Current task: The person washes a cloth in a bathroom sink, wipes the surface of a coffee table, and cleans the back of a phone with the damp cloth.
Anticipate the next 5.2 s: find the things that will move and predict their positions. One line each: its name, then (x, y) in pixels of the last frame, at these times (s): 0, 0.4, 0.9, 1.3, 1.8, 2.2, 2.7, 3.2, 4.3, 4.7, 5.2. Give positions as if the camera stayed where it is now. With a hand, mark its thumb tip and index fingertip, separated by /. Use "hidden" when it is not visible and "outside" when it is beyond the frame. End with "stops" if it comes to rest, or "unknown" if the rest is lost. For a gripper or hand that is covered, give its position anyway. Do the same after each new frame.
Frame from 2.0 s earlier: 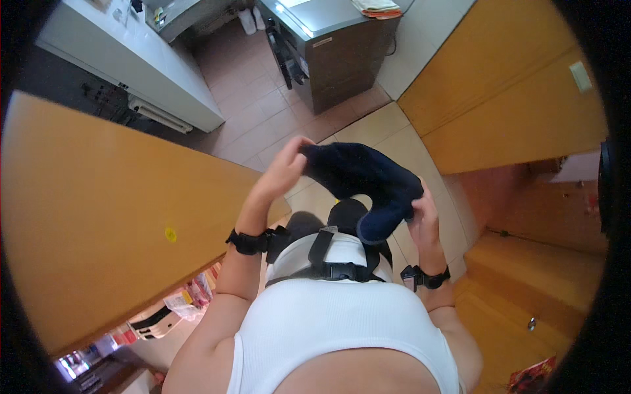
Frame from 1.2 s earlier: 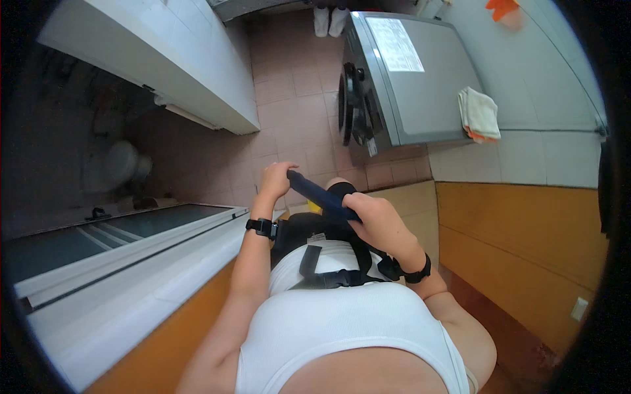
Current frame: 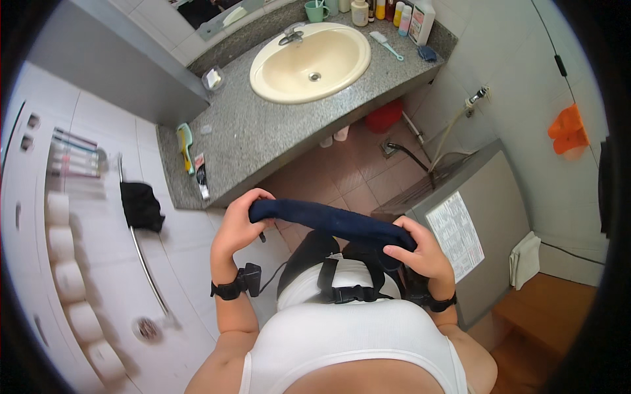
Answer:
dark blue cloth: (332, 220) (319, 125) (306, 61) (301, 69) (303, 70) (301, 67) (308, 63) (299, 67) (315, 74) (314, 75) (309, 64)
left hand: (270, 221)/(272, 201) (255, 153)/(260, 140) (293, 72)/(290, 71) (300, 69)/(296, 65) (298, 72)/(297, 66) (294, 69)/(294, 63) (290, 68)/(291, 62) (310, 77)/(298, 68) (305, 79)/(309, 71) (310, 78)/(309, 72) (303, 69)/(303, 60)
right hand: (387, 247)/(393, 237) (376, 110)/(376, 98) (329, 19)/(324, 6) (299, 22)/(293, 22) (306, 41)/(297, 40) (309, 65)/(305, 61) (318, 65)/(315, 62) (305, 61)/(300, 59) (314, 73)/(315, 78) (316, 76)/(314, 72) (321, 63)/(313, 54)

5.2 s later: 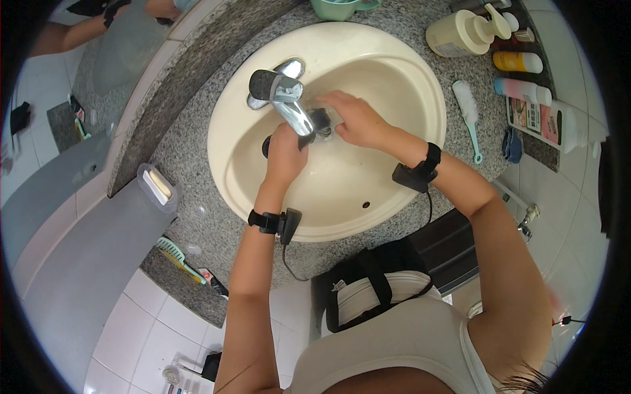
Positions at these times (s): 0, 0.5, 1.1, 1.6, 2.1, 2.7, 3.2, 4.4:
dark blue cloth: (314, 124) (313, 142) (318, 118) (311, 136) (294, 147) (323, 184) (319, 172) (319, 197)
left hand: (306, 139)/(303, 114) (308, 149)/(294, 118) (332, 129)/(307, 103) (296, 138)/(292, 126) (279, 154)/(282, 139) (309, 176)/(313, 171) (313, 170)/(313, 166) (320, 205)/(312, 179)
right hand: (340, 124)/(321, 97) (324, 146)/(306, 127) (321, 122)/(313, 109) (351, 112)/(322, 79) (350, 93)/(314, 77) (330, 204)/(324, 194) (325, 170)/(326, 162) (318, 223)/(312, 188)

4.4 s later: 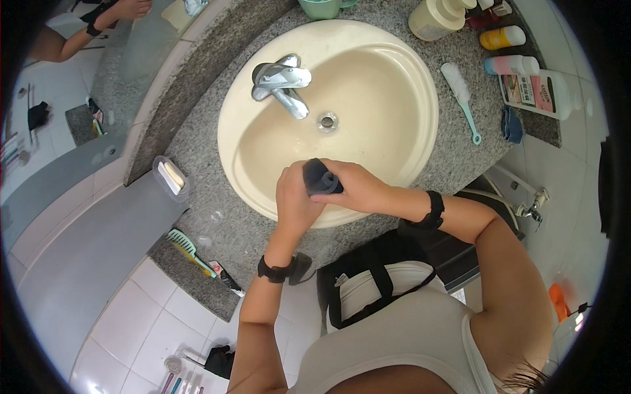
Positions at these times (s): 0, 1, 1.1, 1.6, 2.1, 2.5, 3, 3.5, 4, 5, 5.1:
dark blue cloth: (319, 178) (329, 187) (329, 185) (326, 179) (345, 208) (329, 177) (323, 188) (347, 189) (379, 290) (410, 377) (405, 376)
left hand: (321, 188)/(312, 161) (316, 183)/(320, 171) (315, 181)/(318, 172) (318, 181)/(321, 162) (325, 189)/(329, 179) (317, 174)/(319, 170) (308, 196)/(297, 163) (297, 206)/(292, 176) (370, 288)/(378, 272) (425, 371)/(423, 370) (422, 369)/(420, 369)
right hand: (317, 201)/(313, 170) (327, 205)/(326, 198) (327, 202)/(330, 193) (335, 197)/(339, 185) (329, 201)/(321, 211) (331, 193)/(334, 180) (341, 198)/(323, 177) (359, 207)/(349, 180) (376, 309)/(393, 291) (394, 383)/(396, 383) (390, 383)/(391, 383)

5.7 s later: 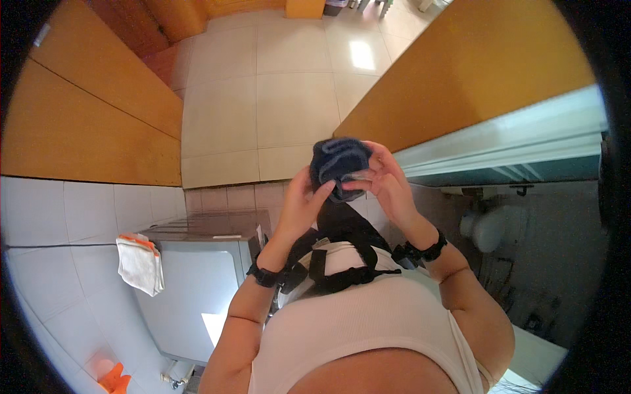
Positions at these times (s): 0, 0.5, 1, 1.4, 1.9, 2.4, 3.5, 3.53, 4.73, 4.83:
dark blue cloth: (339, 165) (298, 69) outside outside outside outside outside outside outside outside
left hand: (333, 184)/(325, 164) (299, 85)/(293, 77) outside outside outside outside outside outside outside outside
right hand: (376, 167)/(357, 140) (301, 89)/(304, 74) outside outside outside outside outside outside outside outside

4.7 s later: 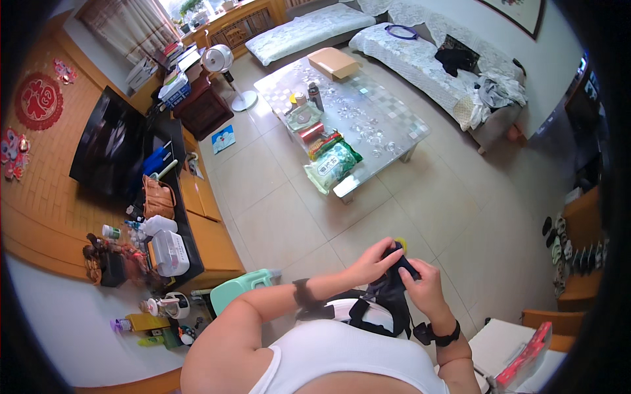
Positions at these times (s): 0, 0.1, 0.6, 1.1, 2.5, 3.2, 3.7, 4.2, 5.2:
dark blue cloth: (392, 274) (404, 241) (446, 138) (427, 102) (409, 59) (376, 120) (348, 118) (383, 97) (350, 115)
left hand: (400, 251)/(392, 250) (410, 232)/(399, 226) (435, 168)/(432, 147) (411, 117)/(416, 113) (381, 131)/(377, 127) (365, 166)/(355, 159) stops
right hand: (404, 269)/(405, 261) (410, 258)/(407, 242) (449, 178)/(435, 158) (431, 129)/(429, 119) (412, 70)/(411, 69) (384, 141)/(376, 128) (347, 139)/(342, 130) (381, 107)/(380, 99) (351, 137)/(344, 129)

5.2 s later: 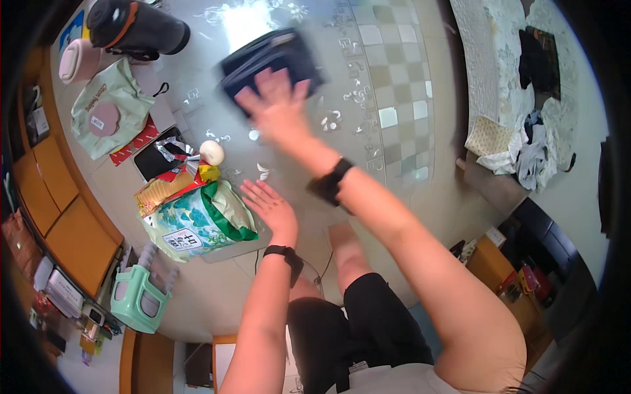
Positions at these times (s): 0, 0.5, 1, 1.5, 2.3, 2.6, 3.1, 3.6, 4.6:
dark blue cloth: (270, 69) (403, 71) (329, 103) stops
red and yellow biscuit packet: (174, 185) (174, 185) (174, 185) (174, 185) (170, 193) (189, 186) (343, 160) (393, 146) (393, 146)
green and white plastic bag: (199, 220) (199, 220) (199, 220) (199, 220) (199, 220) (199, 220) (197, 215) (203, 219) (299, 44)
left hand: (272, 197)/(256, 180) (271, 194)/(255, 177) (273, 192)/(256, 175) (280, 193)/(259, 175) (265, 255)/(259, 237) (187, 248)/(166, 242) (154, 226)/(142, 234) (167, 233)/(171, 228) (237, 217)/(213, 192)
right hand: (255, 114)/(243, 90) (386, 90)/(388, 68) (269, 155)/(254, 129) (241, 162)/(221, 139) (214, 192)/(209, 190) (241, 193)/(234, 190) (403, 175)/(400, 174) (421, 166)/(436, 158) (405, 60)/(410, 49)

